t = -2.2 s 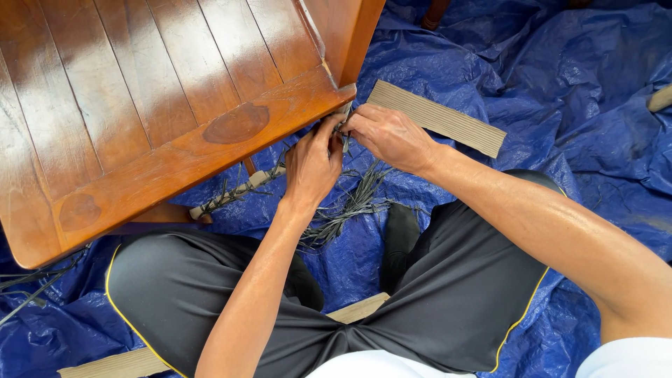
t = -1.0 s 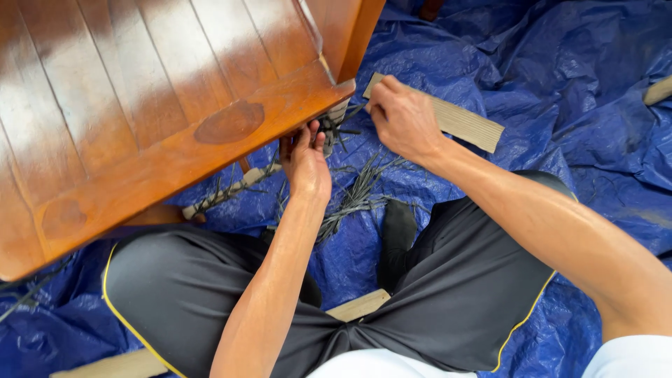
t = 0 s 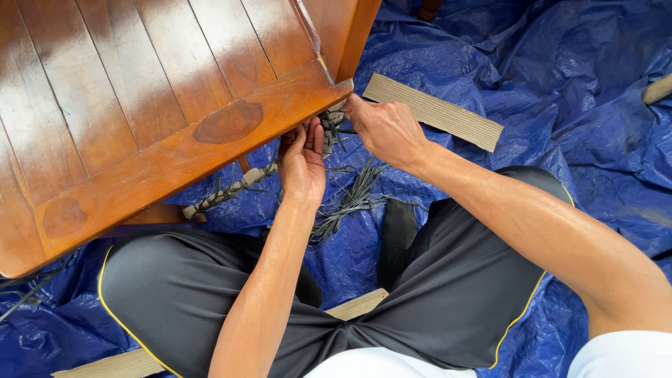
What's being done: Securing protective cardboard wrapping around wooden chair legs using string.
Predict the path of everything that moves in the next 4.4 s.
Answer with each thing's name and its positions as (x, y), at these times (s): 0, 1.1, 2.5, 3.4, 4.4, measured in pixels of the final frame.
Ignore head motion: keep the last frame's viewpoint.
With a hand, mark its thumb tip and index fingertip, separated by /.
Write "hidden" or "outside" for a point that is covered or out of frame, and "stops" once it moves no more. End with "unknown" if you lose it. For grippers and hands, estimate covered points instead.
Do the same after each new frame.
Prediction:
grey string piece: (334, 118) (346, 110) (343, 114) (345, 114) hidden
left hand: (299, 126)/(298, 117) (339, 116)/(342, 116) (339, 117)/(335, 120) (341, 121)/(337, 116) (269, 188)/(236, 158)
right hand: (354, 115)/(351, 107) (354, 113)/(356, 111) (353, 118)/(346, 120) (344, 113)/(347, 125) (357, 82)/(354, 53)

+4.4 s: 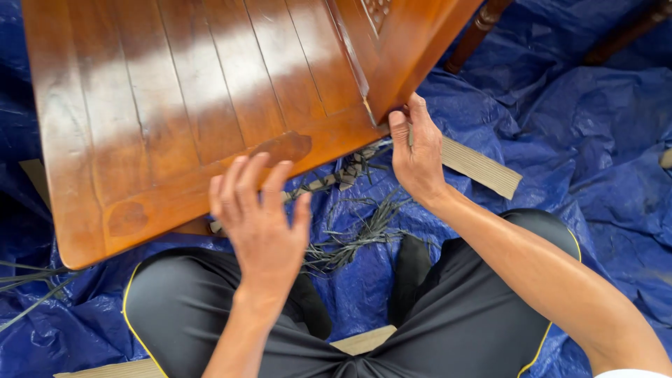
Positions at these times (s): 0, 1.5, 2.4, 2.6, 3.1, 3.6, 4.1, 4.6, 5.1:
wooden chair: (236, 147) (207, 47) (221, 81) (221, 79) (210, 42) outside outside (242, 102) (242, 102)
left hand: (306, 194)/(284, 163) (198, 55)/(183, 21) (205, 104)/(194, 74) (211, 106)/(197, 72) (192, 49)/(165, 17) outside (177, 30)/outside unknown
right hand: (394, 110)/(393, 87) (356, 121)/(413, 79) (350, 144)/(356, 137) (352, 144)/(359, 132) (350, 125)/(358, 113) (338, 100)/(348, 86) (347, 108)/(356, 83) (408, 182)/(408, 180) (360, 252)/(357, 236)

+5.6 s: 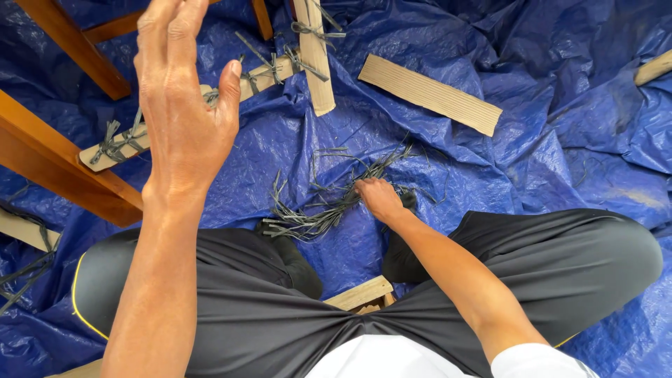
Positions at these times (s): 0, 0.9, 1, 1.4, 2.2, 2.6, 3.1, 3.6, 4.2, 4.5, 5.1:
grey string piece: (357, 184) (348, 64) (346, 64) (340, 53) (328, 76) (326, 70) (327, 66) (335, 65) (332, 73) (332, 77) (338, 68)
left hand: (237, 67)/(206, 4) (309, 114)/(305, 94) (307, 110)/(297, 87) (302, 69)/(303, 60) (304, 84)/(307, 83) (319, 66)/(313, 65) (329, 70)/(320, 73) (335, 62)/(332, 60) (326, 77)/(322, 74) (326, 67)/(331, 87) (323, 63)/(323, 71)
right hand: (358, 191)/(361, 191) (358, 68)/(350, 64) (354, 66)/(347, 63) (337, 63)/(329, 54) (367, 77)/(369, 78) (341, 80)/(340, 75) (330, 70)/(332, 64) (328, 72)/(328, 70) (339, 73)/(339, 65) (338, 78)/(336, 69) (358, 63)/(361, 63)

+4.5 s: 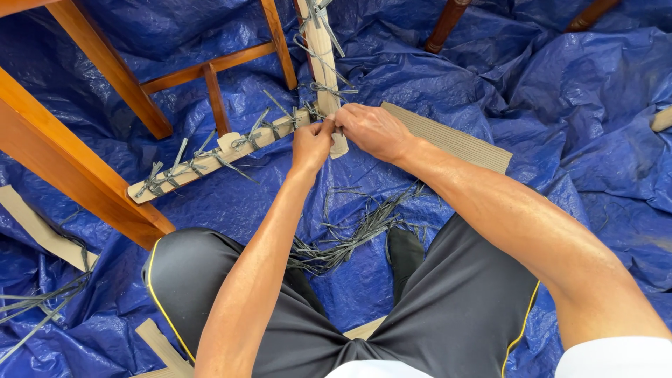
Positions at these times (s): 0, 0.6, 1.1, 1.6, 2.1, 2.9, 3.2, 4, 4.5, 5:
grey string piece: (336, 127) (341, 120) (336, 118) (336, 120) (337, 118) (338, 112) (332, 116) (336, 114) stops
left hand: (331, 118)/(335, 134) (327, 118)/(327, 124) (301, 116)/(298, 123) (315, 106)/(312, 115) (329, 115)/(323, 109) (336, 112)/(328, 117) (326, 126)/(325, 124) (340, 117)/(334, 119) (333, 122)/(331, 105) (333, 119)/(332, 114)
right hand: (341, 130)/(338, 122) (359, 115)/(362, 114) (368, 110)/(367, 110) (354, 114)/(354, 118) (351, 106)/(356, 105) (342, 114)/(343, 113) (343, 114)/(340, 110) (340, 116)/(337, 109) (341, 108)/(340, 110) (342, 105)/(340, 109)

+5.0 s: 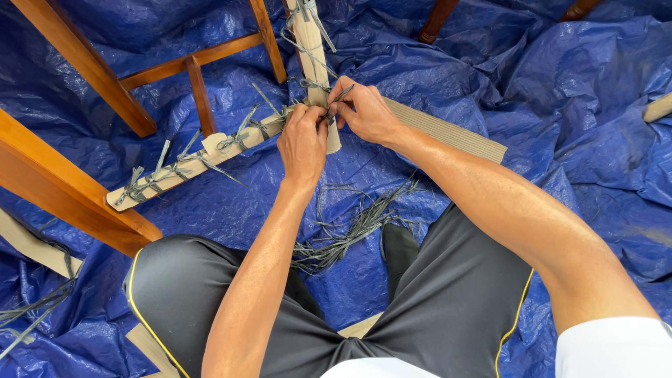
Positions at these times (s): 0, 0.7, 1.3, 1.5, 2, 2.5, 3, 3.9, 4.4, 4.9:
left hand: (325, 119)/(324, 113) (326, 117)/(321, 115) (325, 116)/(316, 106) (321, 119)/(313, 110) (330, 123)/(324, 119) (328, 123)/(321, 125) (325, 127)/(321, 128) (343, 234)/(339, 233) (353, 265)/(351, 258) (355, 274)/(348, 251)
right hand: (334, 104)/(332, 109) (332, 110)/(333, 106) (334, 117)/(333, 114) (335, 115)/(334, 114) (335, 117)/(332, 119) (326, 115)/(329, 110) (340, 103)/(344, 96) (376, 129)/(383, 127) (400, 136)/(405, 130) (427, 147)/(431, 141)

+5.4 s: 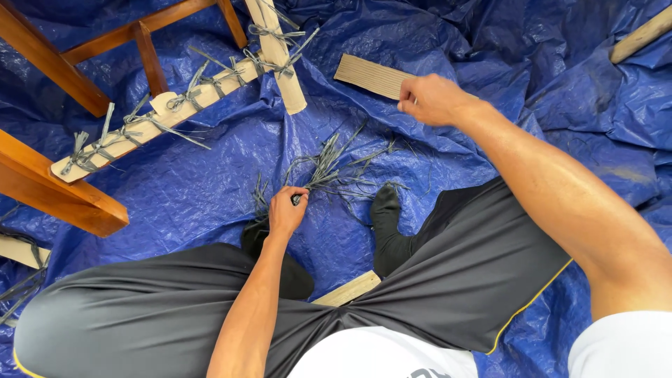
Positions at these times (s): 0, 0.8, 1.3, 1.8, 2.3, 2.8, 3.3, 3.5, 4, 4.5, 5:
bundle of grey strings: (310, 181) (302, 183) (272, 176) (275, 175) (290, 181) stops
grey string piece: hidden hidden hidden (355, 160) (363, 154) (335, 101) (292, 131) (300, 106) (295, 90) (304, 94) (267, 104)
left hand: (306, 195)/(305, 191) (302, 195)/(303, 191) (276, 194)/(275, 184) (273, 194)/(274, 185) (293, 202)/(297, 198) (284, 165)/(280, 154) (271, 127)/(278, 129) (253, 118)/(260, 119) (271, 87)/(277, 87) (240, 101)/(248, 99) (256, 103)/(261, 101)
right hand: (400, 109)/(405, 102) (340, 223)/(343, 210) (330, 206)/(327, 197) (358, 152)/(367, 141) (370, 142)/(373, 139) (335, 106)/(337, 110) (308, 131)/(311, 142) (339, 92)/(336, 102) (292, 81)/(285, 79) (308, 92)/(303, 89) (311, 110)/(286, 91)

